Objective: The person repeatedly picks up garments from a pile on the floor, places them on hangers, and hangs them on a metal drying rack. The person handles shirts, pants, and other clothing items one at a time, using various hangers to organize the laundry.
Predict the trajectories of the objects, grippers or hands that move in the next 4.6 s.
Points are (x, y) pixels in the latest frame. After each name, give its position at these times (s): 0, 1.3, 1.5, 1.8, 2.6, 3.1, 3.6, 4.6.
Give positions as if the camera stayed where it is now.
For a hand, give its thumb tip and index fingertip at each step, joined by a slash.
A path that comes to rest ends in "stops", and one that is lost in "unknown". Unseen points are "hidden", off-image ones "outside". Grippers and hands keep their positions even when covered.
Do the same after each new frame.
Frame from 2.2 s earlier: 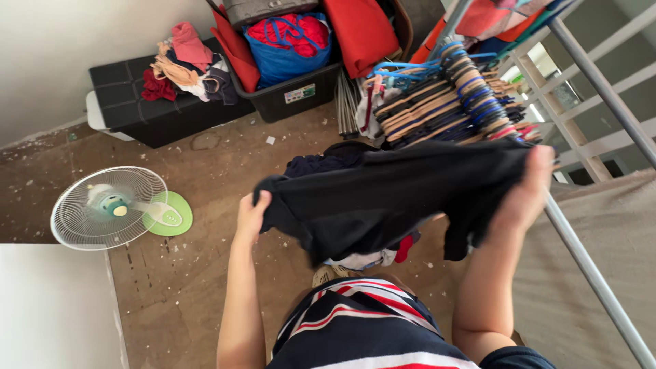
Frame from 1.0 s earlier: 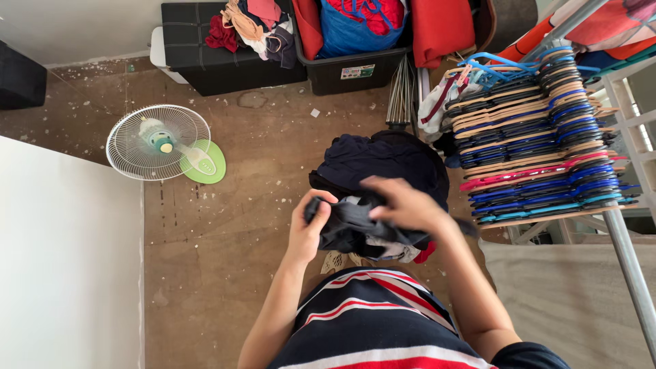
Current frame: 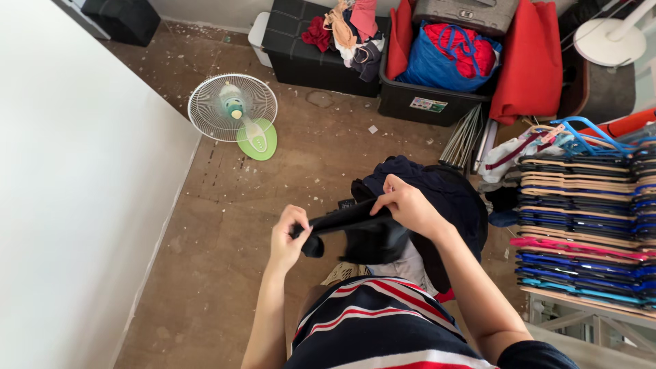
black T-shirt: (361, 228) (360, 204) (390, 224) (436, 244) (471, 273) (466, 262) (457, 258) (410, 326)
beige plastic hanger: (586, 304) (586, 304) (586, 304) (586, 304) (626, 357) (457, 311) (485, 263) (448, 349)
left hand: (312, 227)/(305, 224) (318, 193)/(329, 173) (354, 218)/(376, 196) (409, 254)/(437, 242) (444, 268)/(475, 254) (442, 253)/(472, 242) (469, 247)/(466, 239) (439, 330)/(431, 321)
right hand: (387, 210)/(373, 209) (419, 214)/(399, 188) (445, 244)/(430, 216) (547, 306)/(545, 300) outside outside (528, 310)/(531, 307) outside

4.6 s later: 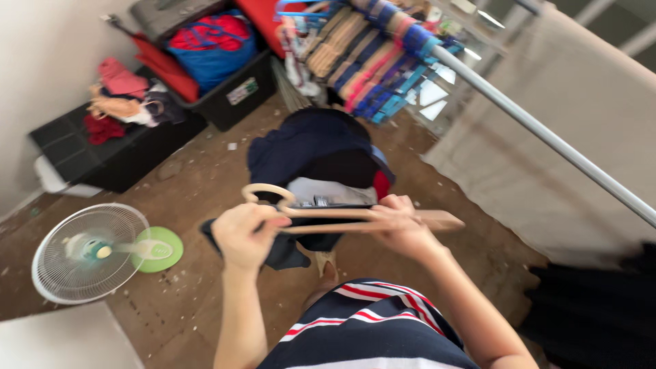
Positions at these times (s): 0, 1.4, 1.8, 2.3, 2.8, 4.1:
black T-shirt: (302, 236) (571, 277) (593, 275) (577, 269) (593, 264) (624, 300)
beige plastic hanger: (343, 217) (603, 268) (606, 252) (590, 245) (617, 244) outside
left hand: (289, 217)/(280, 219) (486, 188)/(474, 179) (566, 213)/(542, 195) (541, 214)/(519, 200) (552, 190)/(570, 162) (587, 218)/(600, 209)
right hand: (372, 230)/(372, 226) outside outside outside outside outside

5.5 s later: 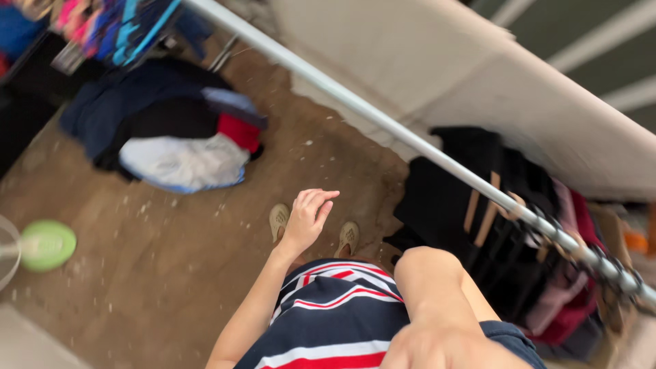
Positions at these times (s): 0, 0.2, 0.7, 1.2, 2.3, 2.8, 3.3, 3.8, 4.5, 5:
navy T-shirt with chest logo: (128, 97) (128, 97) (128, 97) (128, 97) (44, 154) (5, 184) outside outside outside outside
left hand: (330, 206)/(333, 196) (247, 215)/(250, 205) (76, 248)/(78, 239) (32, 240)/(34, 232) (33, 230)/(36, 223) outside/(27, 165) outside outside outside outside
right hand: outside outside (64, 263)/(62, 255) (101, 154)/(97, 137) (78, 137)/(83, 135) outside outside outside outside outside

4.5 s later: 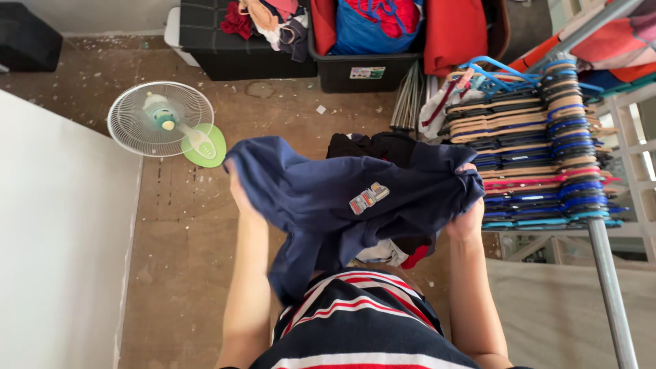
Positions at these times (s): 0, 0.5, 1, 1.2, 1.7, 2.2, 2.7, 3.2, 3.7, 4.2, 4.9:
navy T-shirt with chest logo: (348, 200) (379, 180) (365, 185) (384, 201) (373, 192) (336, 206) (390, 224) (405, 220) (400, 210) (397, 238) (369, 258)
black plastic hanger: hidden hidden hidden hidden hidden hidden (543, 229) (554, 245) (447, 305) (464, 252) (387, 256)
left hand: (262, 164)/(247, 157) (398, 218)/(392, 184) (367, 163)/(358, 146) (382, 190)/(377, 156) (319, 146)/(330, 140) (306, 238)/(320, 240) (375, 224)/(395, 210) (395, 223)/(421, 208) (397, 200)/(421, 181) (425, 238)/(427, 227) (355, 232)/(340, 221)
right hand: (466, 174)/(459, 168) (399, 185)/(403, 165) (379, 206)/(384, 204) (421, 191)/(422, 193) (436, 180)/(429, 165) (394, 245)/(382, 236) (521, 229)/(520, 232) (533, 247)/(528, 252) (463, 358)/(464, 347) (491, 282)/(490, 278) (440, 334)/(449, 340)

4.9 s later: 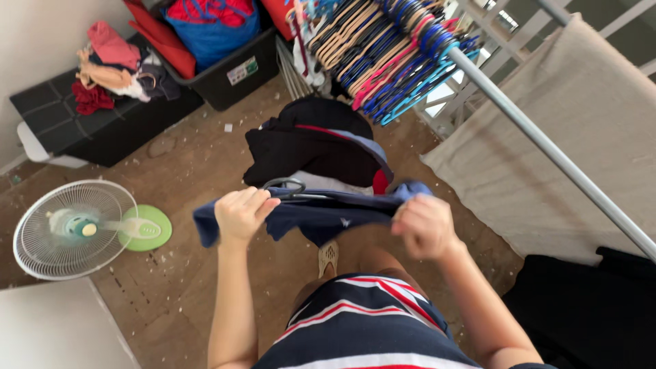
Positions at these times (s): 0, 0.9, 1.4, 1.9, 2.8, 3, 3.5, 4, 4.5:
navy T-shirt with chest logo: (323, 215) (534, 306) (580, 333) (599, 353) (649, 330) (649, 330) (649, 330) hidden hidden
black plastic hanger: (305, 195) outside outside outside outside hidden hidden hidden hidden
black garment with gray-lined band: (308, 157) (308, 157) (308, 157) (308, 157) (308, 157) (308, 157) (308, 157) (308, 157) (314, 173)
left hand: (280, 199)/(265, 200) (583, 244)/(573, 223) (584, 303)/(588, 293) outside outside (643, 312)/(653, 296) (432, 251)/(430, 236) (319, 227)/(315, 215) (308, 232)/(302, 222)
right hand: (391, 222)/(398, 221) outside outside outside outside outside (495, 252)/(492, 240) (360, 194)/(357, 182) (346, 156)/(350, 150)

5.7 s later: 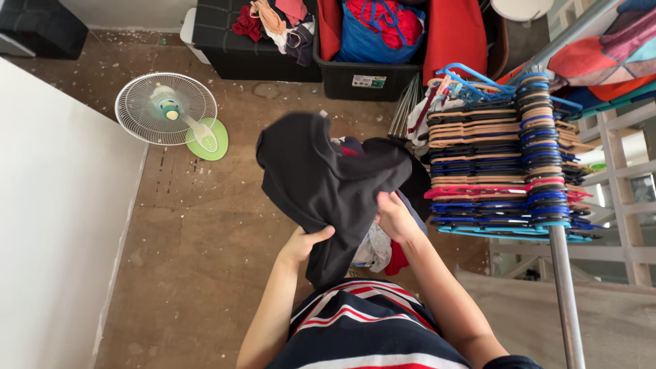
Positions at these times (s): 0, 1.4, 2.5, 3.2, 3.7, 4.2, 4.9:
black garment with gray-lined band: (328, 184) (379, 201) (312, 156) (338, 221) (330, 225) (307, 228) (350, 302)
left hand: (330, 229)/(333, 214) (335, 221)/(330, 195) (270, 237)/(277, 229) (262, 197)/(276, 187) (279, 206)/(295, 188) (292, 236)/(305, 205) (299, 296)/(300, 289)
right hand: (383, 193)/(372, 183) (398, 169)/(384, 169) (370, 217)/(362, 210) (382, 202)/(380, 203) (362, 224)/(367, 209) (332, 245)/(335, 228) (406, 292)/(392, 283)

